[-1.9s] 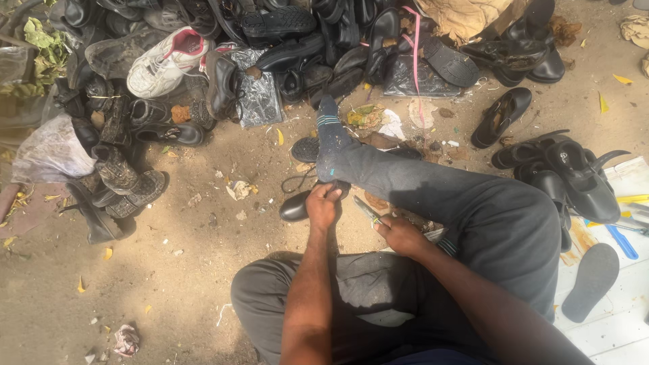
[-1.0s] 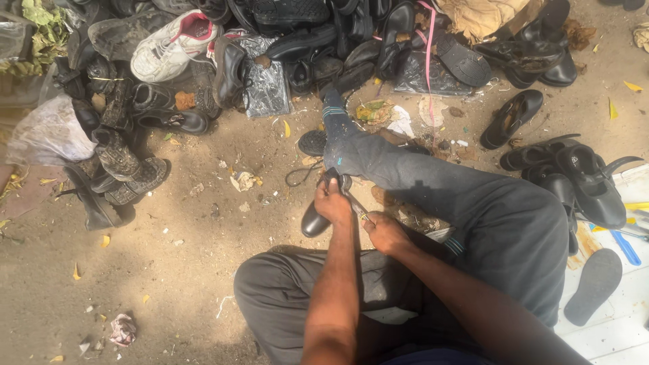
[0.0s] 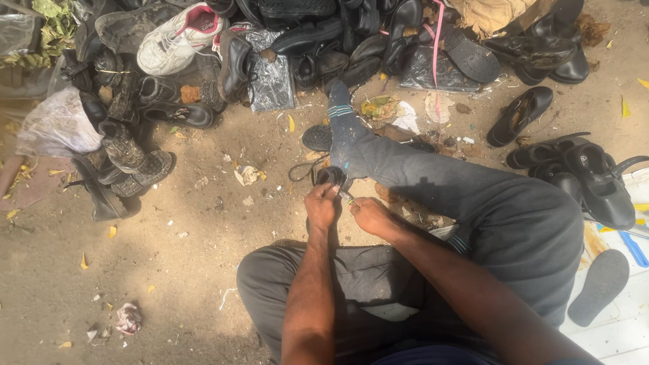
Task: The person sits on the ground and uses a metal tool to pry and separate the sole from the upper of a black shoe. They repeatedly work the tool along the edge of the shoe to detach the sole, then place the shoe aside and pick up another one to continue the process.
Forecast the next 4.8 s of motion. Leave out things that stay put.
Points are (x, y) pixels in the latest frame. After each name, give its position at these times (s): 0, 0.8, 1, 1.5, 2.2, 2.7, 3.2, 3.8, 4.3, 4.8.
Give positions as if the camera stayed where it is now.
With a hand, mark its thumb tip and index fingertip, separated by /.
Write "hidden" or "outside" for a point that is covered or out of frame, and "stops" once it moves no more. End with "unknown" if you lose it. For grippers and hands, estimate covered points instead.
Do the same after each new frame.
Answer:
knife with yellow and white handle: (350, 200) (348, 217) (355, 213) (363, 216) (367, 232) (361, 242) (373, 221) (355, 215) (356, 220) (388, 217)
black leather shoe: (327, 193) (329, 190) (328, 189) (331, 191) (340, 188) (346, 192) (331, 197) (324, 201) (312, 208) (272, 225)
left hand: (335, 188)/(334, 184) (324, 181)/(325, 176) (331, 177)/(330, 175) (353, 208)/(335, 197) (350, 200)/(348, 198) (348, 199)/(344, 190) (342, 206)/(330, 203) (332, 207)/(324, 210) (331, 217)/(322, 224) (304, 231)/(291, 237)
right hand: (351, 207)/(355, 207) (354, 228)/(358, 226) (358, 220)/(363, 219) (368, 223)/(372, 224) (370, 241)/(376, 248) (357, 253)/(362, 255) (378, 241)/(379, 234) (363, 222)/(358, 210) (372, 225)/(366, 218) (406, 231)/(394, 219)

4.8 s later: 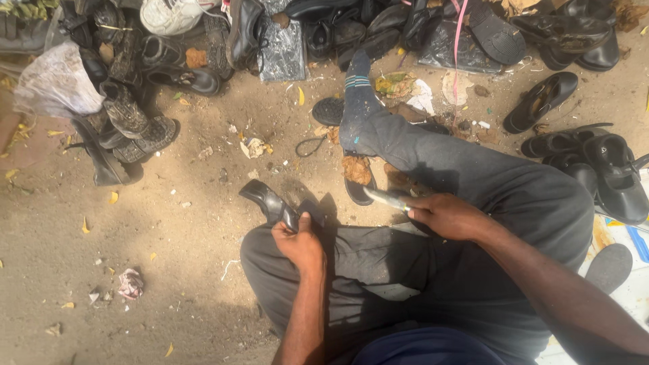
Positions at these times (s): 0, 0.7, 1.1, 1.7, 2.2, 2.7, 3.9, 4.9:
knife with yellow and white handle: (391, 202) (379, 201) (374, 194) (362, 204) (406, 196) (378, 192) (415, 138) (515, 79)
black leather shoe: (274, 206) (309, 158) (324, 163) (322, 158) (304, 171) (346, 176) (408, 180) hidden
black leather shoe upper: (422, 217) (422, 217) (422, 217) (422, 217) (409, 215) (383, 205) (410, 161) hidden
left hand: (305, 213)/(292, 218) (333, 171)/(326, 170) (344, 173)/(338, 171) (351, 171)/(337, 168) (314, 171)/(306, 173) (356, 194)/(359, 183) (375, 200)/(378, 196) (201, 164)/(183, 154)
right hand: (409, 217)/(398, 204) (389, 210)/(387, 203) (380, 201)/(377, 188) (377, 222)/(371, 204) (422, 202)/(421, 196) (369, 213)/(366, 196) (416, 182)/(412, 166) (523, 102)/(530, 96)

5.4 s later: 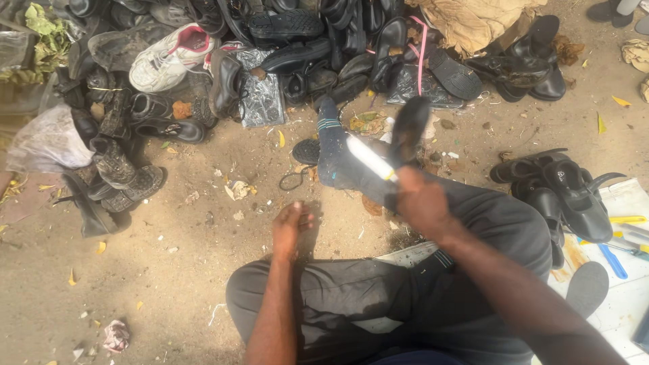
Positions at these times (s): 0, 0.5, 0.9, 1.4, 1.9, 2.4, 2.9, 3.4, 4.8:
knife with yellow and white handle: (375, 162) (358, 219) (354, 223) (349, 224) (336, 216) (335, 217) (333, 216) (324, 219) (352, 217)
black leather shoe: (409, 137) (293, 211) (290, 212) (315, 212) (308, 204) (311, 203) (313, 200) (312, 201) (336, 196)
left hand: (298, 204)/(303, 202) (281, 212)/(270, 208) (304, 220)/(290, 200) (304, 214)/(301, 188) (311, 216)/(297, 187) (317, 211)/(301, 192) (314, 209)/(295, 194) (314, 208)/(296, 196) (347, 205)/(342, 207)
right hand: (403, 202)/(406, 197) (356, 240)/(362, 237) (364, 238)/(369, 242) (359, 242)/(365, 238) (343, 228)/(343, 213) (344, 232)/(347, 221) (334, 225)/(334, 218) (328, 233)/(327, 228) (353, 224)/(354, 225)

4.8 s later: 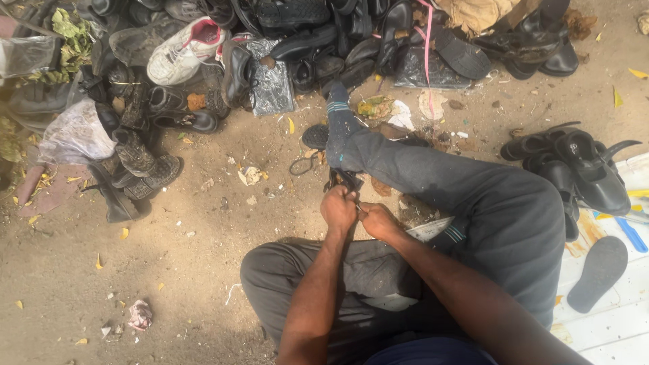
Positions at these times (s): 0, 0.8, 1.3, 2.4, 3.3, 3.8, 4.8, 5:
knife with yellow and white handle: (359, 208) (364, 225) (365, 227) (379, 209) (432, 99) (363, 199) (348, 206) (350, 226)
black leather shoe: (343, 188) (351, 200) (354, 200) (333, 215) (314, 209) (316, 210) (320, 211) (322, 211)
left hand: (353, 196)/(349, 198) (347, 193)/(346, 195) (343, 190)/(343, 194) (365, 210)/(362, 206) (331, 184)/(325, 180) (330, 186)/(326, 183) (333, 187)/(333, 184) (329, 185)/(327, 185)
right hand: (360, 215)/(361, 216) (364, 232)/(368, 235) (362, 239)/(359, 242) (388, 216)/(393, 218) (411, 104)/(410, 107) (370, 209)/(372, 208) (353, 217)/(356, 221) (355, 231)/(356, 230)

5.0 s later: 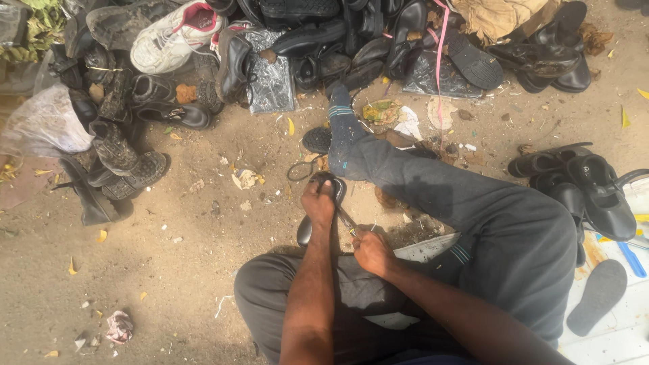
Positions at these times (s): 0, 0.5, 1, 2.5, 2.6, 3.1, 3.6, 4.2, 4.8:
knife with yellow and white handle: (350, 226) (351, 222) (353, 228) (354, 233) (355, 252) (360, 259) (376, 247) (367, 243) (385, 217)
black leather shoe: (319, 208) (325, 206) (333, 208) (354, 198) (352, 199) (352, 204) (346, 206) (334, 213) (317, 212)
left hand: (329, 181)/(326, 181) (324, 176)/(328, 176) (335, 176)/(331, 175) (347, 198)/(347, 192) (344, 194)/(343, 189) (336, 193)/(339, 185) (343, 192)/(344, 185) (331, 195)/(328, 187) (345, 212)/(337, 208)
right hand: (354, 231)/(355, 231) (355, 232)/(359, 230) (361, 238)/(363, 240) (353, 244)/(353, 250) (358, 267)/(357, 274) (355, 273)/(357, 280) (371, 256)/(372, 256) (356, 251)/(359, 257) (398, 234)/(403, 232)

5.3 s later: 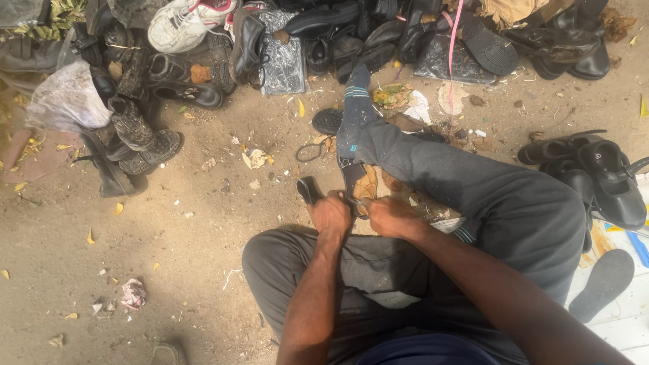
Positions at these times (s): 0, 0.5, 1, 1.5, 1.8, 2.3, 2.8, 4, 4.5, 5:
knife with yellow and white handle: (359, 203) (376, 227) (370, 200) (364, 202) (368, 204) (357, 200) (369, 188) (378, 169) (413, 136) (447, 105)
black leather shoe: (317, 197) (327, 216) (293, 197) (293, 197) (293, 197) (293, 197) (293, 197) (368, 220) hidden hidden
black shoe sole: (356, 185) (356, 185) (356, 185) (356, 185) (356, 185) (339, 185) (345, 196) (338, 180) (345, 186) (83, 110)
left hand: (341, 194)/(338, 201) (335, 212)/(331, 219) (359, 201)/(337, 170) (335, 186)/(328, 179) (328, 179)/(322, 177) (321, 169)/(317, 175) (349, 181)/(326, 175) (353, 199)/(364, 202) (336, 189)/(333, 194) (115, 168)/(123, 160)
right hand: (377, 213)/(365, 199) (388, 230)/(383, 229) (385, 210)/(382, 203) (382, 207)/(374, 197) (382, 211)/(377, 203) (369, 210)/(366, 196) (378, 199)/(376, 188) (372, 193)/(377, 189) (542, 110)/(558, 102) (452, 120)/(470, 124)

